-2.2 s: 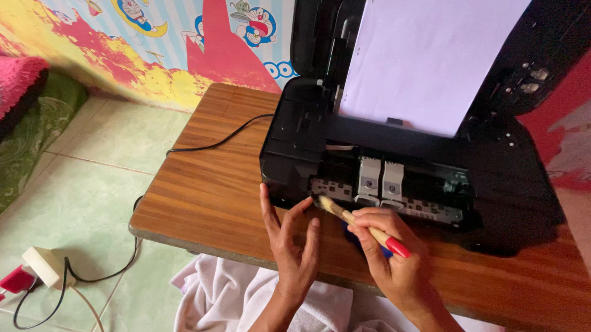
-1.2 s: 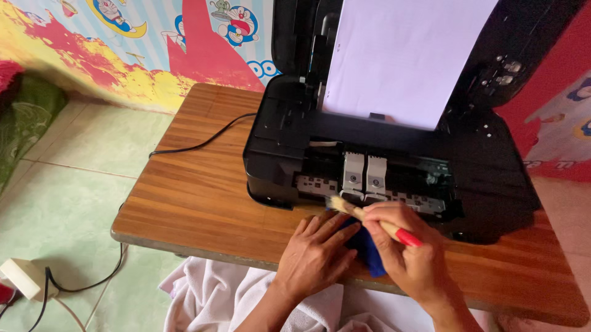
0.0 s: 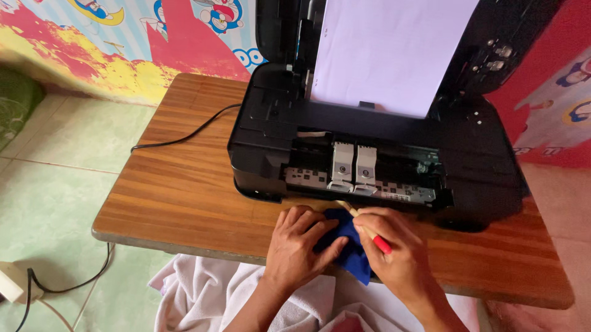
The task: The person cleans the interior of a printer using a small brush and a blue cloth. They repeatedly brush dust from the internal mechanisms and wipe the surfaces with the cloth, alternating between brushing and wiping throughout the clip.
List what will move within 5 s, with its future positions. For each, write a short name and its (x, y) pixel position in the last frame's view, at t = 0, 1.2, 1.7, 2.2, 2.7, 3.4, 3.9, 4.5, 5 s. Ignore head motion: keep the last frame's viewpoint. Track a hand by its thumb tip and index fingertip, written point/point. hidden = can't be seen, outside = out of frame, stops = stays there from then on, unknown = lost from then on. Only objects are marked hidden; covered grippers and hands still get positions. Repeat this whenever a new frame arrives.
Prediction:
small wooden brush with red tip: (364, 226) (397, 235) (429, 241) (453, 236) (478, 240) (397, 235) (425, 210) (398, 176) (376, 184)
blue cloth: (344, 243) (375, 245) (386, 242) (387, 240) (388, 241) (385, 244) (384, 247) stops
left hand: (345, 241)/(334, 223) (340, 233)/(337, 220) (339, 230)/(334, 200) (338, 230)/(330, 190) stops
right hand: (357, 225)/(357, 216) (390, 235)/(389, 225) (426, 241)/(431, 235) (450, 234)/(454, 229) (473, 236)/(476, 231) (388, 239)/(391, 230) (413, 211)/(415, 203) (391, 180)/(388, 173) (369, 189)/(367, 182)

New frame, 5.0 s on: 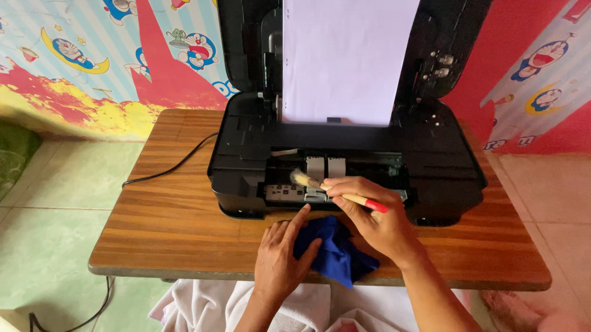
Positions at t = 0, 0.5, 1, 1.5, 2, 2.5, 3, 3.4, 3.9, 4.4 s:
small wooden brush with red tip: (338, 192) (343, 183) (369, 187) (373, 180) (403, 150) (350, 177) (370, 235) (367, 234) stops
blue cloth: (333, 250) (333, 251) (333, 250) (333, 251) (332, 253) (335, 249) (309, 239) (306, 235) (389, 198) (444, 166)
left hand: (318, 241)/(305, 203) (317, 242)/(304, 204) (317, 242)/(304, 204) (317, 242)/(304, 204) (323, 246)/(304, 205) (329, 256)/(317, 227) (303, 233)/(295, 234) (295, 229)/(292, 241) (371, 205)/(359, 189) (389, 181)/(378, 149)
right hand: (335, 197)/(332, 190) (340, 191)/(338, 184) (366, 190)/(363, 182) (370, 179)/(364, 177) (399, 146)/(403, 142) (348, 175)/(344, 170) (363, 242)/(357, 224) (362, 239)/(354, 222) (402, 211)/(400, 195) (443, 177)/(454, 153)

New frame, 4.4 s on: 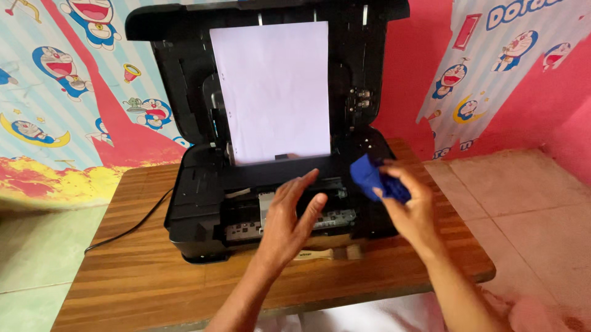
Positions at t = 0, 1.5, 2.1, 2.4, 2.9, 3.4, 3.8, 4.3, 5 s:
blue cloth: (377, 179) (309, 158) (339, 151) (371, 128) (356, 145) (349, 133) (354, 158) (379, 180) (357, 189)
left hand: (323, 199)/(313, 173) (298, 199)/(281, 172) stops
right hand: (378, 188)/(382, 167) (306, 167)/(308, 156) (340, 160)/(341, 148) (367, 139)/(371, 126) (355, 155)/(357, 145) (349, 142)/(346, 128) (355, 168)/(352, 155) (374, 185)/(371, 171) (357, 199)/(355, 183)

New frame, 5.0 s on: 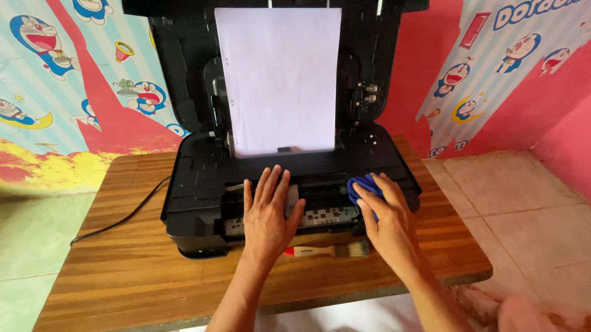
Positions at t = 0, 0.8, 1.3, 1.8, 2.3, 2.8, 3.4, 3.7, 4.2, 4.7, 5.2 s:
blue cloth: (365, 189) (313, 156) (299, 160) (244, 162) (210, 129) (221, 140) (189, 169) (188, 197) (280, 224) (292, 218) (300, 229)
left hand: (301, 201)/(285, 171) (326, 193)/(314, 148) (298, 171)/(295, 156) (246, 169)/(232, 163) (210, 139)/(199, 118) (230, 149)/(221, 137) (203, 178)/(193, 165) (199, 205)/(189, 188) (291, 240)/(270, 186) (266, 231)/(245, 205) (290, 223)/(287, 197)
right hand: (364, 199)/(362, 183) (308, 163)/(311, 140) (319, 159)/(326, 120) (311, 165)/(308, 149) (311, 170)/(306, 155) (309, 172)/(304, 159) (311, 170)/(304, 159) (312, 171)/(305, 160) (275, 231)/(267, 187) (316, 207)/(308, 191) (310, 218)/(294, 209)

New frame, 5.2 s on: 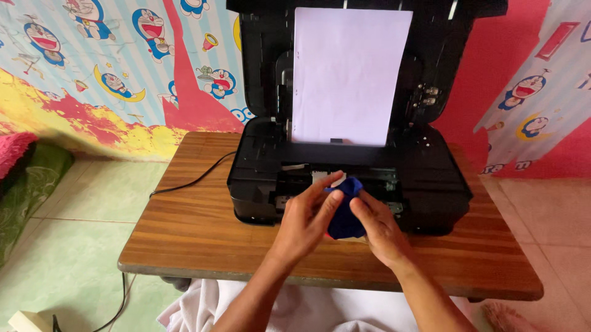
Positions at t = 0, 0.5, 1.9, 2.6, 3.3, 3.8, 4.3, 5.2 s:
blue cloth: (344, 210) (353, 210) (312, 147) (260, 148) (244, 132) (231, 160) (233, 183) (253, 160)
left hand: (337, 201)/(337, 179) (360, 228)/(345, 191) (280, 198)/(229, 171) (276, 199)/(225, 171) (277, 198)/(216, 175) (277, 199)/(213, 177) (272, 197)/(210, 177) (279, 198)/(237, 174)
right hand: (354, 203)/(340, 193) (360, 197)/(353, 178) (309, 156)/(307, 138) (263, 161)/(254, 142) (246, 143)/(236, 130) (238, 174)/(220, 159) (240, 200)/(223, 183) (256, 170)/(247, 150)

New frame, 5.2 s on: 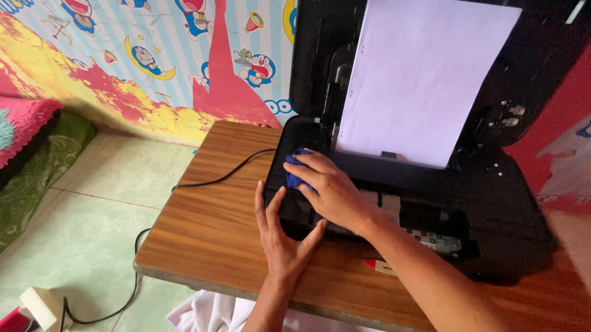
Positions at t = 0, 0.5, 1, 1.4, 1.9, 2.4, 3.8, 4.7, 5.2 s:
blue cloth: (297, 171) (320, 154) (327, 152) (380, 159) (382, 160) (385, 163) (435, 168) (440, 172) (472, 161)
left hand: (325, 220)/(280, 188) (325, 221)/(284, 191) (322, 219)/(301, 196) (322, 220)/(304, 200) (330, 227)/(330, 210) (367, 248)/(359, 218) (360, 249)/(357, 218) (437, 223)/(426, 183) (437, 217)/(420, 176)
right hand: (300, 182)/(291, 159) (316, 165)/(310, 147) (322, 159)/(318, 141) (374, 166)/(373, 150) (377, 168)/(377, 153) (385, 172)/(383, 158) (430, 172)/(431, 158) (440, 179)/(447, 171) (471, 166)/(477, 160)

